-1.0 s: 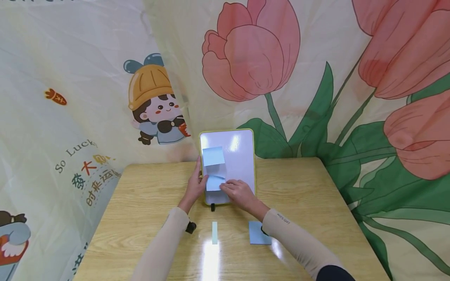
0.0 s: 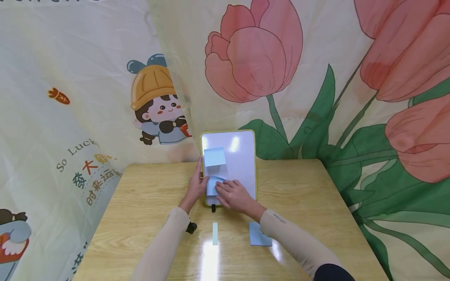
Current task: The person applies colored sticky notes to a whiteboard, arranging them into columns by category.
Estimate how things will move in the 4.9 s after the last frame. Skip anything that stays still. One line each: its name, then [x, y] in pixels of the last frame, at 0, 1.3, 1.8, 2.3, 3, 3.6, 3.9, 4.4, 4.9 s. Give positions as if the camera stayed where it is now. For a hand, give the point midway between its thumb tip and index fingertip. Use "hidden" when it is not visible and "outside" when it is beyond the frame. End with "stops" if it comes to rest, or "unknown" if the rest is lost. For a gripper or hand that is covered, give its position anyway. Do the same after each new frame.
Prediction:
left hand: [203, 167] [202, 167] [202, 166] [202, 166] [202, 166] [202, 166] [202, 166] [202, 166] [190, 175]
right hand: [215, 194] [218, 189] [224, 188] [221, 189] [220, 190] [230, 189] [246, 186] [274, 192] [283, 199]

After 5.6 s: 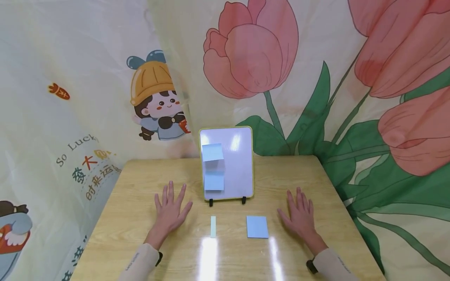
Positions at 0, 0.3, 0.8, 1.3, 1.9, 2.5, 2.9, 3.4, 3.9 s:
left hand: [186, 195] [186, 197] [187, 201] [193, 205] [197, 209] [201, 213] stops
right hand: [283, 202] [282, 202] [276, 200] [257, 205] [217, 224] [214, 239] [210, 234] [209, 233] [208, 231]

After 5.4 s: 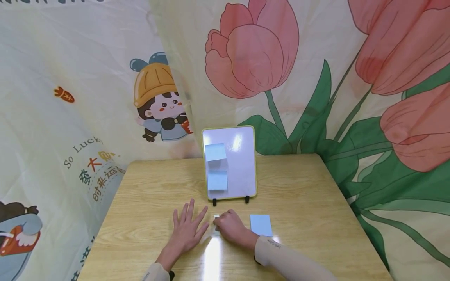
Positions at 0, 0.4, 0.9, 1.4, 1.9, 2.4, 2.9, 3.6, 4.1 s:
pale green sticky strip: [217, 223] [217, 225] [218, 224] [218, 221] [218, 220] [218, 225] [217, 223] [219, 211] [225, 202]
left hand: [205, 217] [210, 231] [211, 233] stops
right hand: [214, 229] [213, 223] [213, 219] [214, 217] [215, 216] [214, 223] [214, 226] [219, 206] [226, 198]

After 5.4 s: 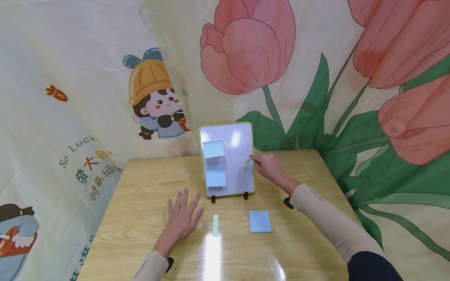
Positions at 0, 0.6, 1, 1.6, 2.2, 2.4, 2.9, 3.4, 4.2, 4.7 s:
pale green sticky strip: [247, 162] [240, 140] [237, 141] [236, 146] stops
right hand: [250, 158] [243, 138] [239, 139] [236, 152] [236, 153] [236, 153] [235, 153] [235, 154] [234, 150] [234, 159]

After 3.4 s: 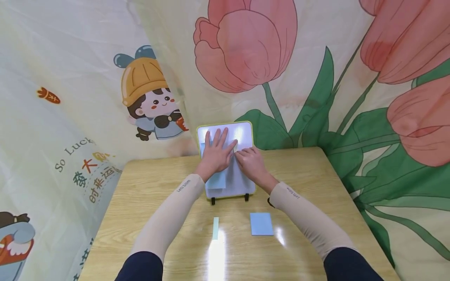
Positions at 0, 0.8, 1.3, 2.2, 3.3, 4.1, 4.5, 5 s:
right hand: [234, 155] [234, 151] [233, 160] [236, 164] [271, 179] [281, 194] [279, 197] [266, 203]

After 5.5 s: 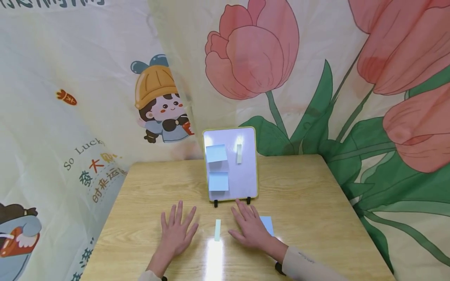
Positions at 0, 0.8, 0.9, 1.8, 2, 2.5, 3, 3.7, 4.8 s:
left hand: [194, 218] [201, 225] [202, 225] [203, 228] [203, 228] [206, 236] [212, 238] stops
right hand: [229, 219] [214, 239] [214, 239] [216, 240] [214, 239] [213, 232] [213, 225] [214, 230] [216, 216]

